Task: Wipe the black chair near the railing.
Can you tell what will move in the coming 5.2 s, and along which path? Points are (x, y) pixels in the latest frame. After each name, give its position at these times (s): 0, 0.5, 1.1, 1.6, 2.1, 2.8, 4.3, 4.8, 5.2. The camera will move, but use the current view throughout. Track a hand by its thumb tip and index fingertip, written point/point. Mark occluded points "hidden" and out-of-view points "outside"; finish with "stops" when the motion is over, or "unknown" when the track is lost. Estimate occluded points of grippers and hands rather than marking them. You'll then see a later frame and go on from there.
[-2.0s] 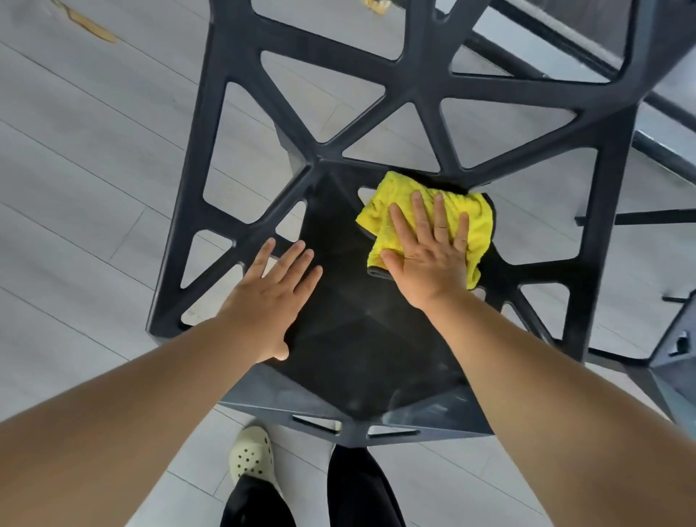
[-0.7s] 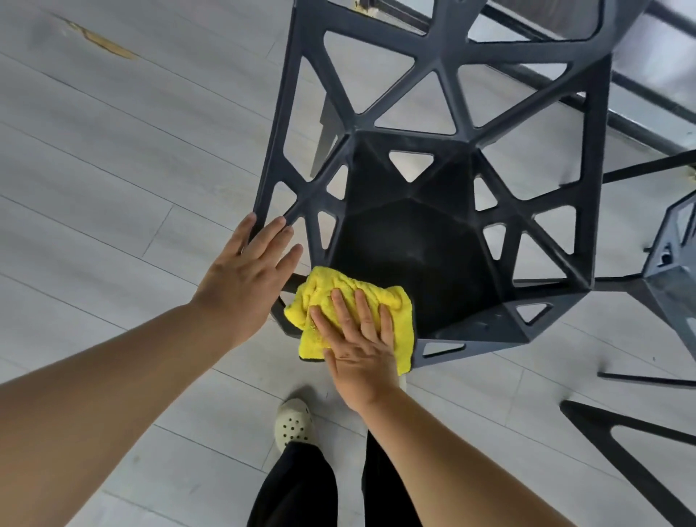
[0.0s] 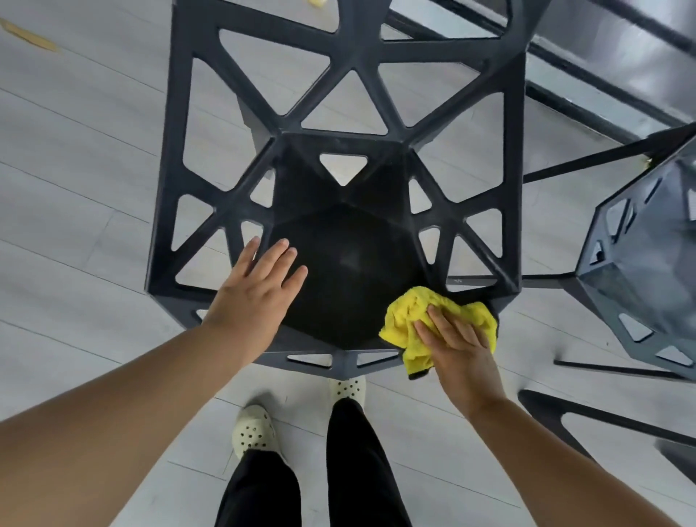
yellow cleaning cloth: (437, 329) (368, 288) (388, 268) (312, 161) (417, 159) (419, 284) (202, 313) (191, 182) (258, 248)
left hand: (277, 305)/(305, 257) (279, 280)/(289, 224) (275, 269)/(283, 198) (269, 255)/(277, 184) (268, 244)/(292, 182) (216, 242)/(212, 171) (63, 222)/(48, 131) (92, 195)/(85, 105) (116, 165)/(112, 80)
right hand: (441, 357)/(419, 319) (351, 296)/(344, 274) (376, 284)/(362, 263) (296, 182)/(283, 144) (409, 179)/(389, 137) (404, 290)/(401, 249) (213, 353)/(184, 306) (189, 194)/(206, 139) (264, 253)/(246, 219)

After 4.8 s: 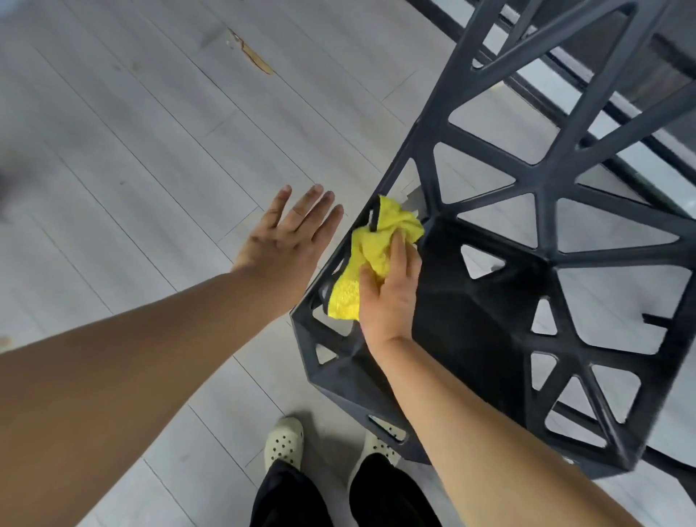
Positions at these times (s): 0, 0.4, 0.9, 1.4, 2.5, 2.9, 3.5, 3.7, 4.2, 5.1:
yellow cleaning cloth: (370, 256) (386, 314) (392, 297) (403, 250) (434, 249) (391, 287) (388, 285) (393, 288) (448, 248) outside
left hand: (309, 252)/(340, 196) (332, 235)/(363, 181) (348, 237)/(377, 176) (355, 240)/(380, 171) (356, 241)/(378, 171) (354, 241)/(379, 171) (347, 240)/(378, 169) (350, 240)/(381, 167) (347, 243)/(383, 168) (448, 141)/(497, 50)
right hand: (364, 264)/(396, 228) (388, 321)/(385, 286) (390, 310)/(385, 278) (407, 252)/(412, 223) (441, 255)/(435, 218) (395, 285)/(393, 256) (395, 277)/(387, 251) (406, 280)/(387, 247) (454, 243)/(443, 212) outside

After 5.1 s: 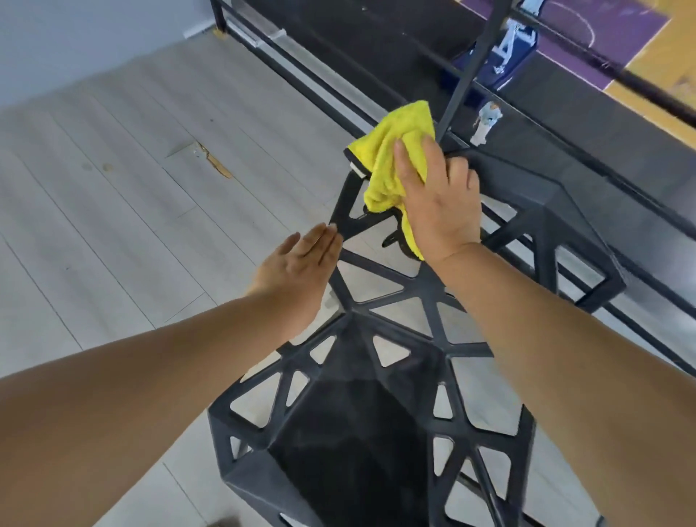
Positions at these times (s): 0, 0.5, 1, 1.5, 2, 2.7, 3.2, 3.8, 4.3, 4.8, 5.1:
yellow cleaning cloth: (399, 168) (565, 237) (552, 403) (526, 387) outside (412, 377) (358, 350) (328, 418) (379, 384) (424, 387) (378, 403)
left hand: (318, 276)/(342, 224) (403, 293)/(433, 248) (394, 337)/(419, 296) (406, 364)/(430, 328) (384, 385)/(410, 353) (313, 359)/(333, 321) (321, 355)/(339, 319) (315, 357)/(331, 325) (327, 360)/(347, 333) (326, 379)/(345, 351) (323, 372)/(346, 351)
right hand: (421, 186)/(408, 139) (556, 249)/(599, 205) (567, 399)/(582, 393) (523, 385)/(558, 373) outside/(529, 516) (390, 366)/(426, 353) (345, 354)/(353, 323) (329, 432)/(309, 410) (380, 403)/(370, 368) (422, 397)/(427, 354) (360, 412)/(370, 375)

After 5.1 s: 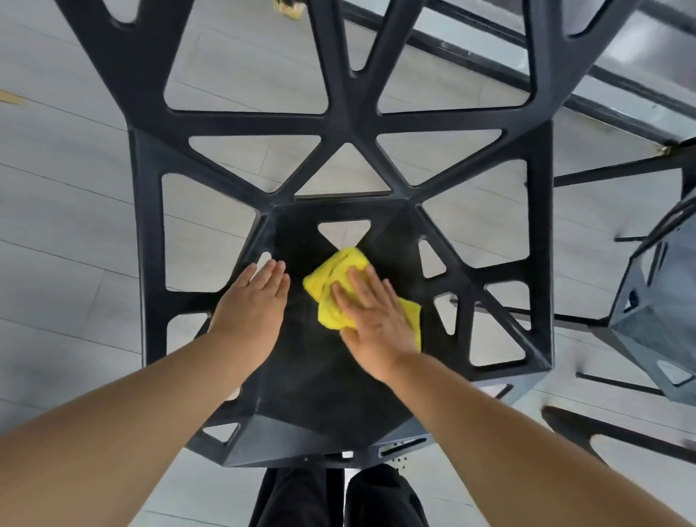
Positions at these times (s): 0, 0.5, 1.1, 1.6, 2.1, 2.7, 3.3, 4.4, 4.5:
yellow cleaning cloth: (359, 299) (404, 331) (437, 378) (297, 408) (348, 447) (512, 421) (479, 320) (416, 391) (379, 411)
left hand: (273, 301)/(290, 260) (289, 335)/(301, 285) (289, 363)/(304, 308) (245, 379)/(251, 324) (293, 425)/(301, 364) (365, 455)/(374, 394) (344, 436)/(345, 377) (261, 450)/(259, 390) (248, 448)/(249, 390)
right hand: (342, 319)/(334, 273) (404, 348)/(373, 328) (419, 383)/(416, 337) (284, 439)/(253, 406) (359, 467)/(317, 469) (530, 452)/(487, 432) (469, 333)/(432, 300) (393, 402)/(388, 347) (360, 425)/(346, 367)

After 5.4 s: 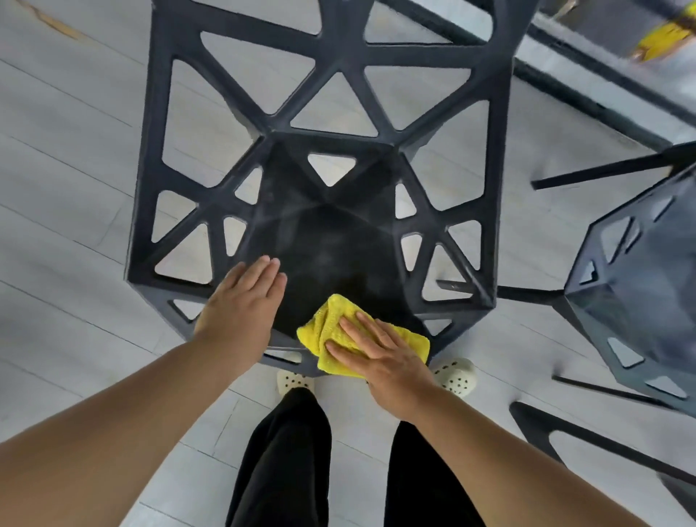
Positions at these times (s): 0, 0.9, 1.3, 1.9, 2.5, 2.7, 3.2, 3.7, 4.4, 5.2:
yellow cleaning cloth: (359, 340) (635, 304) (654, 167) outside outside outside (483, 4) outside outside outside
left hand: (271, 302)/(289, 258) (567, 287)/(598, 251) outside/(632, 138) outside outside outside (478, 33)/outside outside outside (389, 15)/(394, 31)
right hand: (370, 374)/(327, 339) (637, 330)/(640, 288) (639, 215)/(672, 146) outside outside outside outside outside outside outside

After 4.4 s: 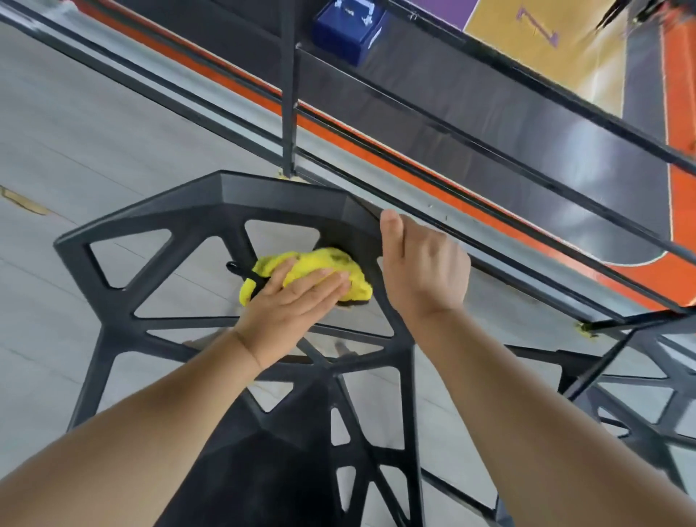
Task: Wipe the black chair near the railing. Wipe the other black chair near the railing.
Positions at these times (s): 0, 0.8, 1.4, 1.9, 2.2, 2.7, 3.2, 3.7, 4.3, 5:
yellow cleaning cloth: (307, 278) (279, 306) (227, 317) (153, 344) (253, 321) (197, 359) (305, 368) (229, 380) (224, 464) (435, 515)
left hand: (310, 288)/(345, 273) (310, 344)/(318, 333) (217, 346)/(250, 331) (170, 389)/(171, 389) (233, 337)/(287, 325) (189, 409)/(211, 382) (311, 400)/(331, 382) (242, 407)/(256, 370) (247, 481)/(255, 438) (422, 513)/(443, 468)
right hand: (397, 214)/(400, 244) (406, 216)/(403, 256) (402, 219)/(403, 256) (400, 218)/(403, 254) (400, 219)/(404, 260) (401, 219)/(405, 256) (399, 217)/(401, 252) (399, 219)/(398, 251) (399, 218)/(401, 252) (497, 451)/(498, 422)

